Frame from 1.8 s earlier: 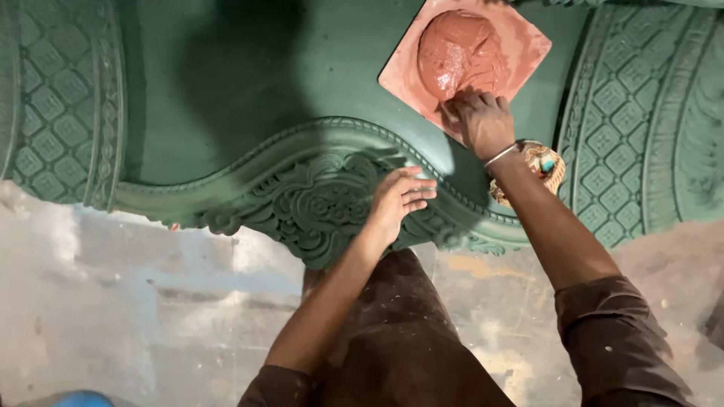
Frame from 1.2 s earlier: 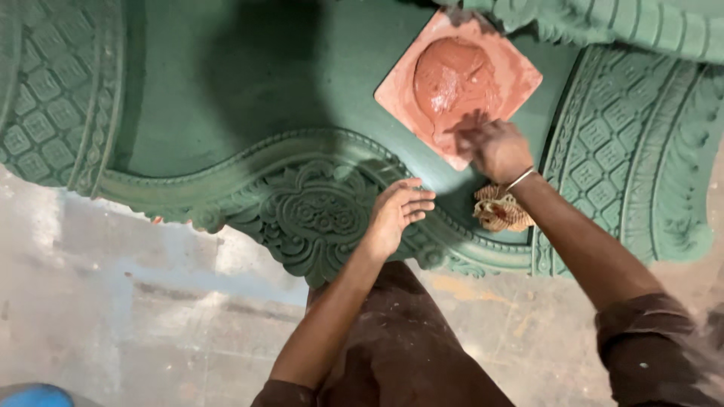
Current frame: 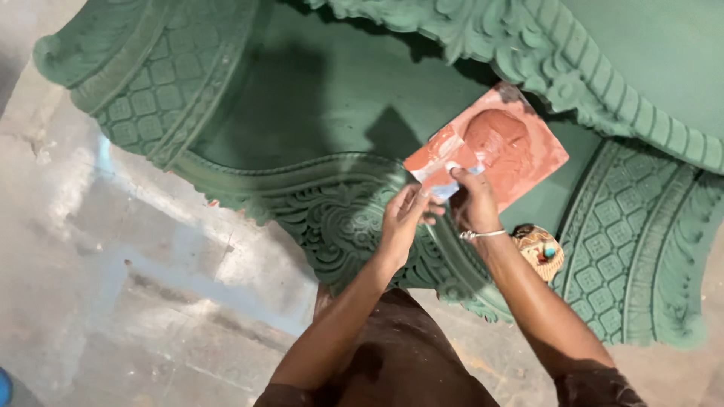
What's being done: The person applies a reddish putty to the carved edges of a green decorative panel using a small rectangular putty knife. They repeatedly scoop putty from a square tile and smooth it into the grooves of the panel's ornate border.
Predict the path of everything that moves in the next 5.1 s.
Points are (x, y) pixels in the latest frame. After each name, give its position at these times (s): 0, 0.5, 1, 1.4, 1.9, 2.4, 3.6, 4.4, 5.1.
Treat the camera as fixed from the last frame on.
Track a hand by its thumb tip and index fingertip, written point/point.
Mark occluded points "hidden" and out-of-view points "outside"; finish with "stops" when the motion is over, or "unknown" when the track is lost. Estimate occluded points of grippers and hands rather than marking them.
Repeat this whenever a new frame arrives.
small rectangular putty knife: (443, 162) (354, 172) (317, 197) (309, 230) (298, 207) (373, 172) (474, 189) (480, 161) (484, 177)
green panel with carved floral border: (396, 14) (396, 14) (396, 14) (396, 14) (396, 14) (396, 14) (396, 14) outside outside
left hand: (422, 193)/(431, 190) (292, 136)/(309, 132) (248, 135)/(274, 143) (241, 202)/(269, 211) (225, 172)/(252, 179) (286, 129)/(302, 138) (412, 130)/(420, 127) (424, 10)/outside outside
right hand: (459, 175)/(451, 174) (348, 139)/(318, 107) (286, 147)/(258, 104) (278, 269)/(236, 218) (235, 269)/(220, 218) (315, 156)/(311, 154) (477, 187)/(480, 173) (493, 146)/(500, 139) outside

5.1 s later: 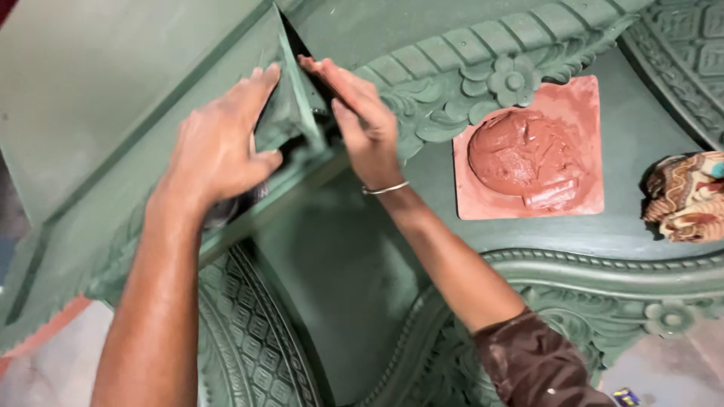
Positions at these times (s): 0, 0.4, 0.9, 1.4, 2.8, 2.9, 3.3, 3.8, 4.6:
green panel with carved floral border: (141, 187) (141, 178) (130, 183) (130, 181) (136, 173) (135, 173) (136, 170) (145, 174) (226, 187)
left hand: (275, 156)/(270, 62) (275, 150)/(271, 54) (279, 149)/(276, 51) (284, 146)/(274, 52) (287, 143)/(276, 52) (286, 141)/(276, 47) (286, 148)/(279, 53) (283, 151)/(280, 56) (352, 176)/(354, 125)
right hand: (332, 94)/(319, 51) (356, 111)/(329, 88) (373, 151)/(337, 122) (321, 89)/(307, 44) (367, 70)/(334, 32) (345, 64)/(324, 26) (363, 91)/(339, 49) (396, 180)/(358, 143) (544, 213)/(545, 201)

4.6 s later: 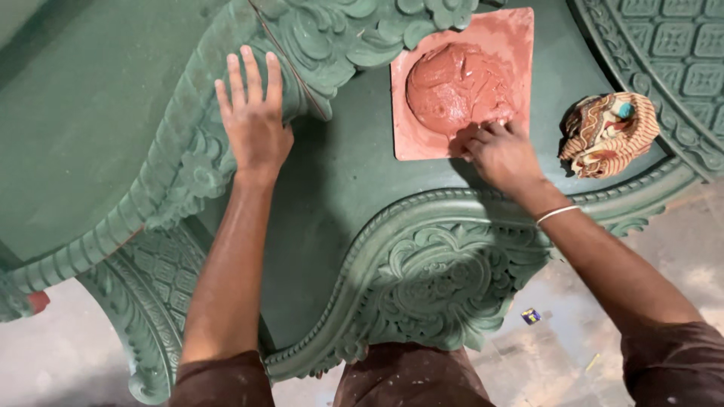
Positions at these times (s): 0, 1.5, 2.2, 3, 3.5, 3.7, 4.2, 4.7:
small rectangular putty knife: (481, 131) outside (248, 389) (239, 290) stops
green panel with carved floral border: (119, 130) (144, 213) stops
left hand: (273, 117)/(269, 53) outside (241, 390)/(239, 366) (238, 291)/(233, 276) (239, 292)/(238, 278) (238, 290)/(238, 279) (237, 292)/(235, 278) (241, 296)/(237, 281)
right hand: (470, 159)/(471, 148) outside (221, 345)/(201, 335) (125, 229)/(143, 247) (129, 242)/(149, 252) (128, 236)/(150, 243) (134, 223)/(158, 232) (166, 220)/(170, 221)

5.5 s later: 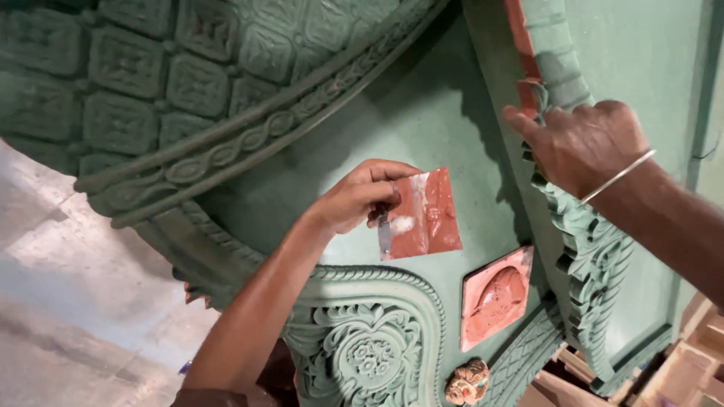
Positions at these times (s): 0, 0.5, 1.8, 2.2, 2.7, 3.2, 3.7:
small rectangular putty knife: (420, 215) (466, 243) (443, 242) (446, 244) (433, 248) (427, 240) (453, 274)
left hand: (395, 194)/(426, 184) (445, 211)/(478, 204) (414, 220)/(440, 220) (419, 224)/(443, 218) (409, 231)/(430, 224) (402, 223)/(423, 214) (430, 253)/(455, 243)
right hand: (545, 138)/(517, 108) (521, 275)/(487, 198) (562, 174)/(531, 142) (606, 156)/(543, 139) (569, 167)/(539, 140) (548, 175)/(528, 142) (501, 311)/(469, 268)

